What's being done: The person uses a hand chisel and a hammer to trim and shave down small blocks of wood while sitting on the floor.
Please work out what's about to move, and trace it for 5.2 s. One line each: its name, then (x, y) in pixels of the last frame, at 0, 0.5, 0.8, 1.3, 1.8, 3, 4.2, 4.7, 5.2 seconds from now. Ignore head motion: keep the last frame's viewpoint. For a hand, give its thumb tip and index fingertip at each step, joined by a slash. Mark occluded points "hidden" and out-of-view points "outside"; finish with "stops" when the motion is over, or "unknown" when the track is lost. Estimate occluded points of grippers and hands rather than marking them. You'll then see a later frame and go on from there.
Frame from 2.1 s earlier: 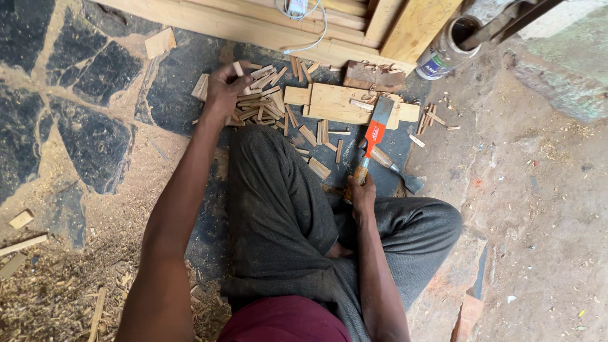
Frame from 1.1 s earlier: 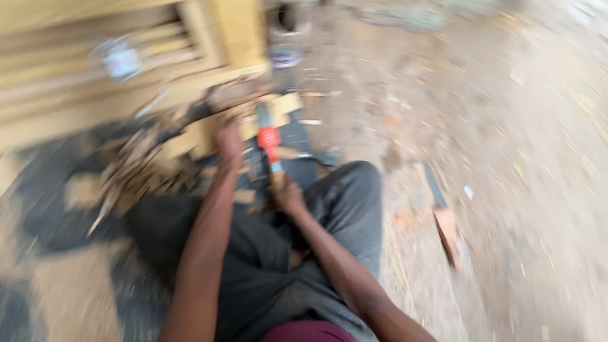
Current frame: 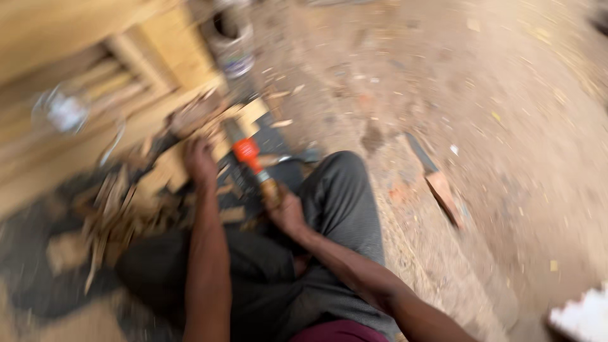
wide orange chisel with wooden handle: (251, 160) (252, 160) (251, 155) (228, 154) (238, 171) (236, 164) (257, 146) (255, 146) (235, 161)
left hand: (209, 141)/(207, 136) (215, 138)/(208, 130) (215, 138)/(208, 129) (210, 137)/(171, 115) (198, 145)/(174, 114) (197, 143)/(174, 115) (212, 135)/(197, 115) (214, 136)/(198, 119) (207, 140)/(176, 115)
right hand: (267, 196)/(272, 181) (269, 204)/(277, 183) (265, 195)/(274, 176) (249, 189)/(250, 171) (264, 207)/(264, 193) (261, 198)/(265, 185) (268, 181)/(272, 165) (267, 185)/(272, 167) (261, 193)/(262, 177)

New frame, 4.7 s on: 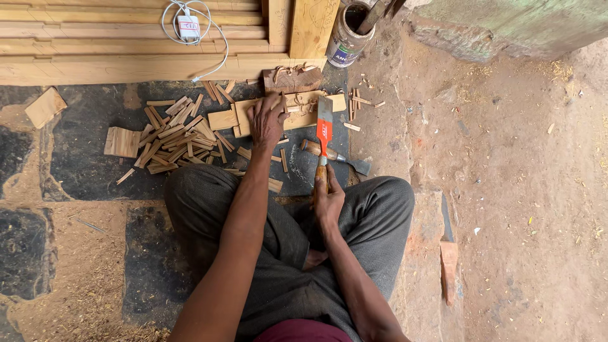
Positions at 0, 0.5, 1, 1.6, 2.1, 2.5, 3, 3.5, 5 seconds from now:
wide orange chisel with wooden handle: (324, 139) (302, 143) (296, 131) (303, 148) (300, 143) (301, 147) (301, 142) (296, 132) (308, 152)
left hand: (290, 113)/(285, 92) (282, 113)/(271, 79) (273, 109)/(272, 78) (274, 116)/(272, 82) (273, 110)/(273, 82) (274, 106)/(272, 79) (271, 113)/(271, 81) (274, 110)/(274, 81) (277, 115)/(275, 80)
right hand: (318, 178)/(328, 165) (311, 183)/(317, 169) (302, 171)/(308, 159) (313, 190)/(319, 175) (309, 182)/(314, 170) (314, 192)/(318, 180) (310, 178)/(315, 166) (308, 173)/(311, 162) (315, 194)/(321, 177)

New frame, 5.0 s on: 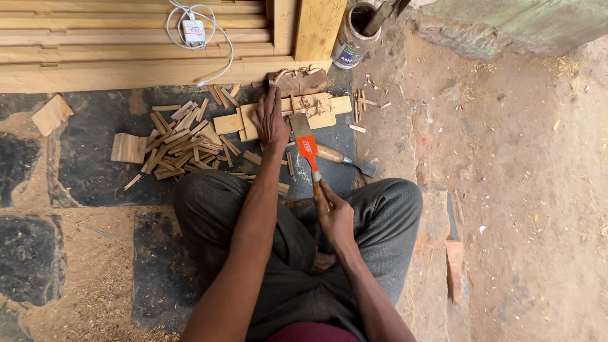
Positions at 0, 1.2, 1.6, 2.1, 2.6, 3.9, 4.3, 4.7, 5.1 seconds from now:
wide orange chisel with wooden handle: (310, 155) (303, 139) (327, 138) (313, 134) (307, 142) (322, 144) (317, 155) (322, 142) (330, 141)
small wooden peg: (293, 104) hidden (292, 100) (293, 102) (294, 100) hidden (344, 100) hidden hidden
left hand: (279, 117)/(275, 83) (273, 111)/(277, 81) (297, 114)/(296, 100) (294, 117)/(278, 87) (279, 112)/(277, 84) (319, 94)/(317, 96) (354, 97)/(346, 94) (224, 116)/(217, 109) (193, 122)/(191, 122)
right hand: (317, 197)/(324, 179) (311, 177)/(317, 166) (328, 181)/(335, 165) (317, 179)/(324, 164) (317, 183)/(320, 175) (311, 184)/(326, 169) (307, 185)/(320, 170) (309, 178)/(323, 167) (316, 180)/(321, 173)

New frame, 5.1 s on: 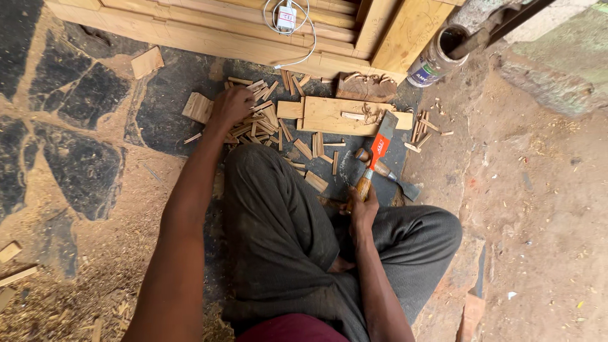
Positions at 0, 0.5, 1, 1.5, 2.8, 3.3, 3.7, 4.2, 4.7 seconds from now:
wide orange chisel with wooden handle: (377, 153) (378, 154) (376, 152) (375, 149) (379, 149) (362, 158) (361, 151) (360, 155) (359, 140)
small wooden peg: hidden hidden (275, 78) (350, 82) (353, 108) (356, 107) (356, 107) (353, 107) (355, 99)
left hand: (256, 100)/(254, 99) (257, 93)/(255, 89) (280, 79)/(273, 54) (336, 78)/(339, 76) (355, 123)/(347, 93) (351, 127)/(333, 88) (347, 126)/(333, 88) (347, 125)/(330, 85) (345, 119)/(336, 80)
right hand: (352, 187)/(359, 181) (353, 190)/(358, 185) (352, 187)/(360, 179) (350, 184)/(359, 179) (358, 200)/(380, 182) (361, 204)/(369, 191) (359, 197)/(368, 184) (360, 198)/(368, 185) (355, 181)/(364, 171)

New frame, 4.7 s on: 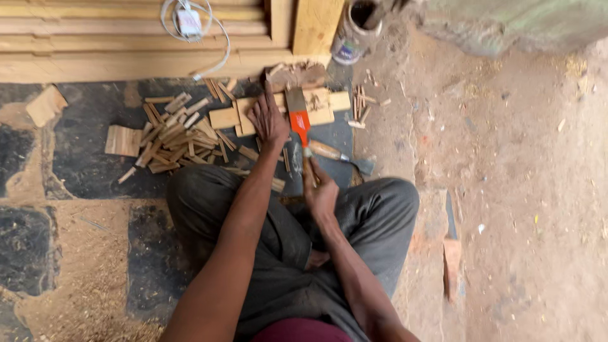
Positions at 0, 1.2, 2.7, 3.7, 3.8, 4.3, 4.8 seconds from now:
wide orange chisel with wooden handle: (302, 130) (329, 141) (304, 132) (305, 131) (305, 131) (319, 135) (313, 134)
left hand: (285, 111)/(263, 76) (295, 111)/(292, 98) (283, 112)/(273, 79) (289, 111)/(274, 80) (289, 116)/(273, 83) (297, 114)/(293, 90) (294, 113)/(282, 86)
right hand: (309, 171)/(316, 159) (327, 181)/(336, 168) (313, 171)/(318, 160) (314, 178)/(318, 167) (310, 171)/(315, 160) (321, 179)/(326, 166) (317, 181)/(325, 166)

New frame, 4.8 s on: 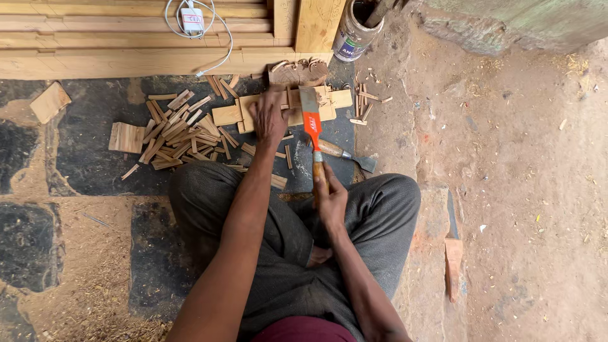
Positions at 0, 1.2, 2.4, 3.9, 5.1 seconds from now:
wide orange chisel with wooden handle: (313, 131) (306, 142) (304, 135) (329, 141) (300, 126)
left hand: (294, 110)/(282, 84) (275, 104)/(270, 68) (276, 108)/(272, 72) (295, 108)/(291, 93) (278, 105)/(271, 74)
right hand: (318, 178)/(325, 163) (317, 187)/(321, 177) (313, 175)/(317, 165) (320, 187)/(336, 164) (312, 166)/(317, 153)

